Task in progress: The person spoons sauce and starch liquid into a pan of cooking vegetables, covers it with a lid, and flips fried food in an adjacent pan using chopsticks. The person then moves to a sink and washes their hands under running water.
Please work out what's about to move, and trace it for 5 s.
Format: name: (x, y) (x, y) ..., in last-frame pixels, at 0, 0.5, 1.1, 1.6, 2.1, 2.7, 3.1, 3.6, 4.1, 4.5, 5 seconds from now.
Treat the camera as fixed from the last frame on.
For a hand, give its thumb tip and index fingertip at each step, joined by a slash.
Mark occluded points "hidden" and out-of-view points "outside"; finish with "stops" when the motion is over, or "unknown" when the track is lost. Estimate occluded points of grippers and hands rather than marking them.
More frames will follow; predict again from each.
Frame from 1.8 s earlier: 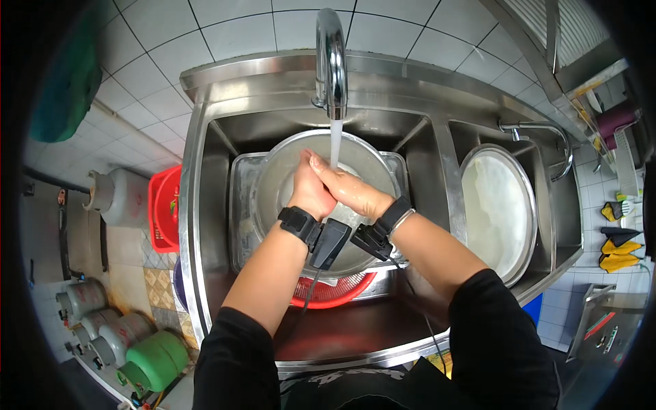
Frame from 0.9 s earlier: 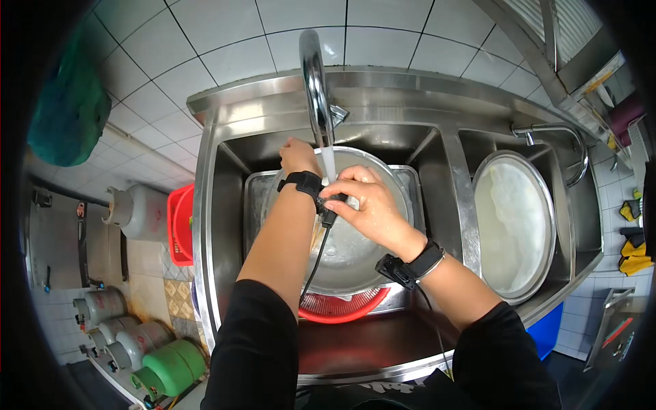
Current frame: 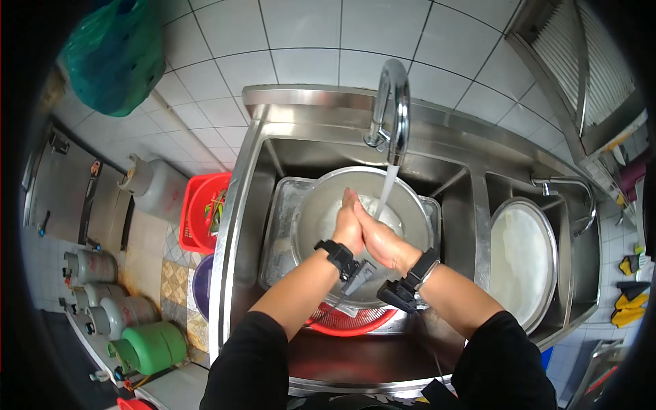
left hand: (353, 192)/(368, 199) (374, 198)/(371, 190) (345, 183)/(359, 187) (368, 203)/(369, 205) (369, 196)/(382, 206) (356, 216)/(357, 220) (346, 235)/(352, 236) (377, 254)/(376, 256) outside/(273, 405) outside outside
right hand: (365, 197)/(350, 201) (380, 184)/(352, 192) (368, 191)/(344, 191) (369, 195)/(350, 204) (367, 227)/(372, 222) (389, 138)/(377, 137) (422, 125)/(414, 120) (453, 242)/(449, 252) (387, 344)/(386, 321) outside outside

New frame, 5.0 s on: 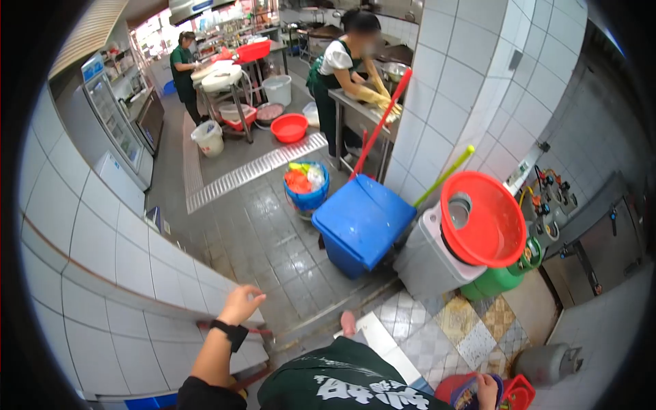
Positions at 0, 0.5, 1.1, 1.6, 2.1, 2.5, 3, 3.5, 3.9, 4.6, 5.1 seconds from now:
left hand: (260, 297)/(254, 293) (191, 260)/(193, 262) (172, 154)/(172, 157) (143, 165)/(143, 169) (138, 129)/(138, 131) (125, 134)/(126, 137) (142, 103)/(142, 104) (141, 95)/(141, 96) (150, 85)/(149, 86) (153, 73)/(153, 74) (159, 68)/(159, 69)
right hand: (476, 381)/(479, 378) (290, 189)/(291, 189) (254, 138)/(258, 142) (192, 121)/(195, 123) (190, 113)/(194, 115) (161, 107)/(162, 109) (169, 107)/(172, 108) (155, 88)/(156, 88) (163, 79)/(163, 79) (169, 65)/(168, 67) (176, 56)/(173, 58)

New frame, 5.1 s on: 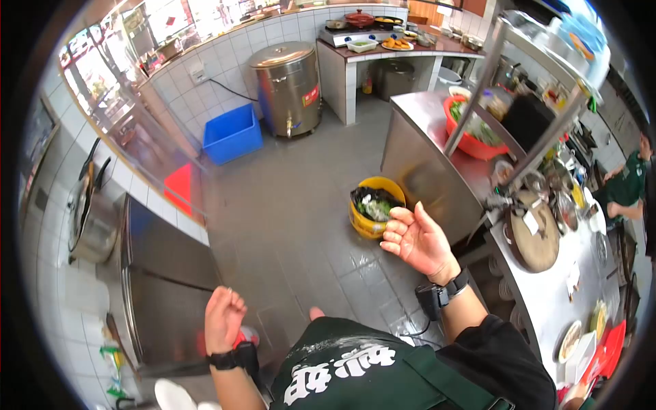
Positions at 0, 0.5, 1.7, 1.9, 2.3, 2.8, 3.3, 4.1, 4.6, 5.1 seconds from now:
pair of long wooden chopsticks: hidden hidden (427, 38) (427, 38) (427, 38) (427, 38) (432, 25) (418, 12) (409, 12) (411, 13)
left hand: (230, 292)/(227, 296) (256, 119)/(253, 122) (374, 25)/(374, 28) (384, 25)/(384, 27) (395, 25)/(395, 26) (404, 23)/(404, 25) (404, 23)/(405, 24) (385, 21)/(386, 23) stops
right hand: (420, 204)/(391, 213) (380, 104)/(377, 112) (417, 31)/(415, 33) (424, 30)/(422, 32) (435, 30)/(435, 32) (433, 35)/(431, 33) (434, 25)/(434, 25) (420, 7)/(417, 9) (407, 8)/(405, 9) (411, 9)/(408, 10)

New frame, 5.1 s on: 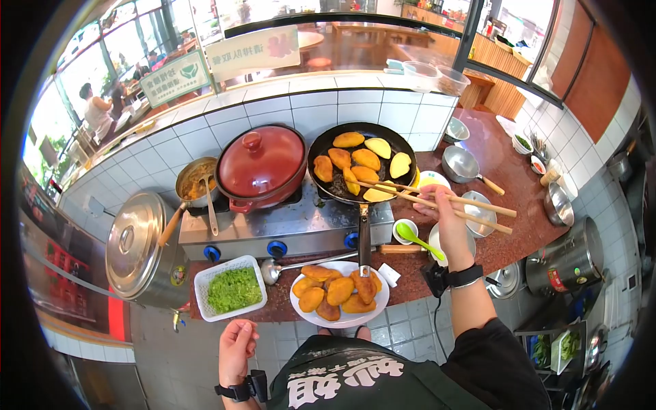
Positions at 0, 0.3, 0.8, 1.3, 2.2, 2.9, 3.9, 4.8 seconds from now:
pair of long wooden chopsticks: (436, 202) (439, 203) (428, 204) (455, 210) (427, 223) (466, 191) (434, 179) (443, 189)
right hand: (440, 189)/(425, 191) (447, 191)/(432, 193) (442, 196)/(428, 198) (463, 199)/(449, 200) (415, 208)/(413, 206) (470, 178)/(456, 178) (447, 171)/(438, 172) (439, 176)/(431, 177)

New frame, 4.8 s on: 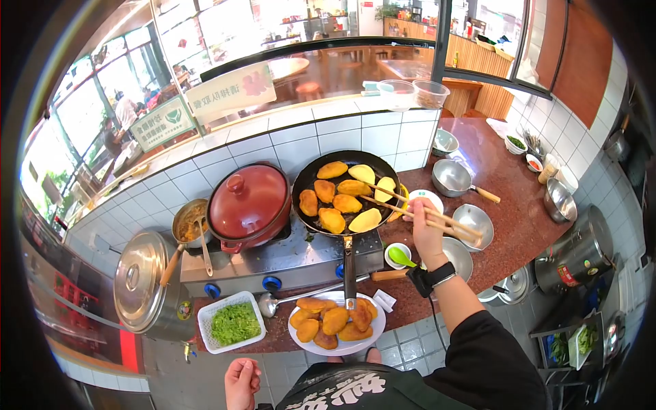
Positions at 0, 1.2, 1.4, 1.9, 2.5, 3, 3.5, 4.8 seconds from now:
pair of long wooden chopsticks: (423, 213) (395, 232) (407, 224) (417, 219) (399, 217) (376, 225) (370, 231) (370, 225)
right hand: (416, 203)/(409, 204) (383, 220)/(383, 218) (394, 214)/(392, 213) (402, 207)/(397, 208) (396, 206)/(386, 209) (367, 218)/(365, 218) (356, 223)/(355, 219) (367, 214)/(356, 214)

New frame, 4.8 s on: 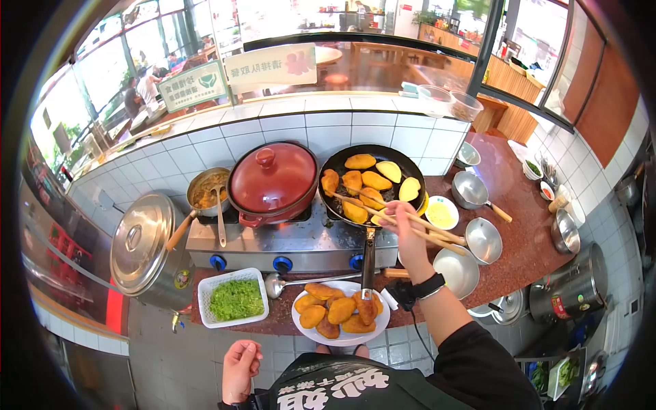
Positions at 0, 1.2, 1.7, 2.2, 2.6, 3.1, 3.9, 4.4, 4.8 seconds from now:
pair of long wooden chopsticks: (402, 219) (397, 212) (419, 218) (407, 229) (413, 215) (414, 209) (485, 243) (465, 270) (431, 343)
right hand: (401, 207)/(390, 206) (406, 201)/(396, 202) (424, 202)/(412, 202) (400, 213)/(393, 210) (437, 204)/(425, 205) (430, 195)/(419, 198) (481, 238)/(479, 232) (461, 281)/(459, 275) (439, 323)/(437, 316)

